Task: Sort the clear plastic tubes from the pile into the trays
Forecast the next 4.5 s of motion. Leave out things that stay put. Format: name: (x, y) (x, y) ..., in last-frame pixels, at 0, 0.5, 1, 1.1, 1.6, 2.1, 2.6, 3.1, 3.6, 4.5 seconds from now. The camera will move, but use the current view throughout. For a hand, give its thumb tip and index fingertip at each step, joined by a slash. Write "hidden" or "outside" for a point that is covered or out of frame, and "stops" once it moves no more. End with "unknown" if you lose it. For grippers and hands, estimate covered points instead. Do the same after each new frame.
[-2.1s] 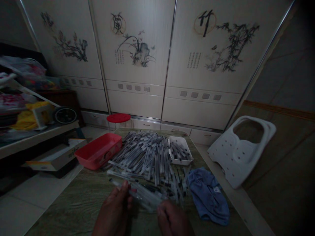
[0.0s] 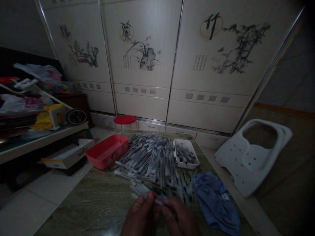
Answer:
clear plastic pen tube: (151, 198) (152, 199) (152, 197) (153, 198) (154, 199) (155, 199) (149, 196) (156, 200) (137, 189) (167, 192)
left hand: (153, 193)/(156, 199) (154, 194)/(156, 198) (154, 193)/(154, 197) (154, 193)/(156, 198) (155, 193)/(157, 198) (156, 194)/(159, 200) (155, 193)/(153, 196) (163, 200)/(164, 198) (148, 185)/(148, 189) (176, 199)/(175, 197)
right hand: (164, 206)/(161, 214) (169, 197)/(166, 216) (166, 200)/(167, 214) (169, 197)/(166, 214) (166, 201)/(165, 212) (169, 195)/(165, 211) (188, 191)/(187, 190) (168, 204)/(165, 206) (186, 205)/(181, 205) (177, 207)/(174, 203)

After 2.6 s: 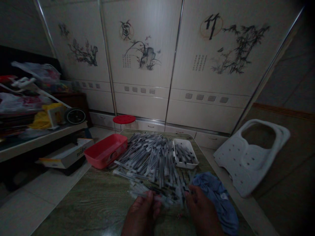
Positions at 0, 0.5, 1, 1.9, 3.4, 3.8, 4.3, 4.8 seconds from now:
clear plastic pen tube: (148, 196) (155, 200) (136, 188) (165, 192) hidden hidden hidden hidden
clear plastic pen tube: hidden hidden hidden hidden hidden hidden (167, 190) (156, 192)
left hand: (154, 192)/(152, 196) (162, 199)/(163, 198) (147, 185)/(147, 189) (175, 198)/(174, 197) (153, 197)/(155, 184) (152, 190)/(151, 182) (151, 196)/(150, 203) (152, 190)/(155, 187)
right hand: (187, 190)/(186, 190) (167, 203)/(164, 206) (185, 205)/(180, 205) (176, 207)/(173, 203) (181, 187)/(178, 186) (177, 188)/(174, 187) (189, 181)/(182, 184) (171, 189)/(166, 206)

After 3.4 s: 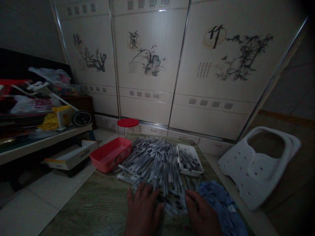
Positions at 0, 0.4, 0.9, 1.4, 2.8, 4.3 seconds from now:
clear plastic pen tube: hidden hidden (173, 198) (161, 200) (160, 202) (139, 190)
left hand: (158, 205)/(159, 191) (157, 197)/(155, 188) (157, 204)/(156, 211) (158, 197)/(160, 194) (160, 196)/(162, 203) (144, 187)/(146, 190)
right hand: (187, 195)/(183, 194) (183, 197)/(180, 195) (196, 190)/(188, 192) (178, 197)/(171, 215) (175, 200)/(166, 216) (213, 198)/(213, 208)

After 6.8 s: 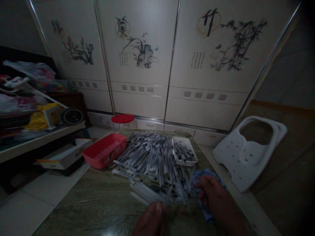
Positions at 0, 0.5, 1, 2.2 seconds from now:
right hand: (204, 177)/(200, 180) (166, 197)/(168, 209) (189, 180)/(189, 176) (151, 185)/(149, 187)

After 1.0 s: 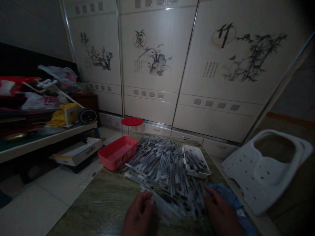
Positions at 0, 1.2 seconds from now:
left hand: (154, 198)/(152, 197) (140, 200)/(143, 183)
right hand: (205, 193)/(203, 188) (165, 194)/(163, 195)

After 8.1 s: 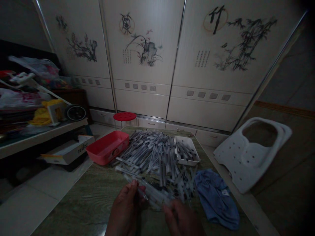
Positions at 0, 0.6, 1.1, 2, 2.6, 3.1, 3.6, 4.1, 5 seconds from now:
clear plastic pen tube: (137, 188) (154, 190) hidden hidden hidden hidden hidden hidden hidden
clear plastic pen tube: hidden hidden hidden (170, 205) (167, 205) (162, 201) (162, 203) (151, 193) hidden
left hand: (138, 181)/(140, 187) (149, 185)/(152, 184) (156, 206)/(166, 197) (158, 209)/(165, 206) (155, 209)/(162, 205) (155, 209)/(159, 207) (154, 211)/(159, 208) (147, 199)/(150, 195) (145, 196)/(148, 191)

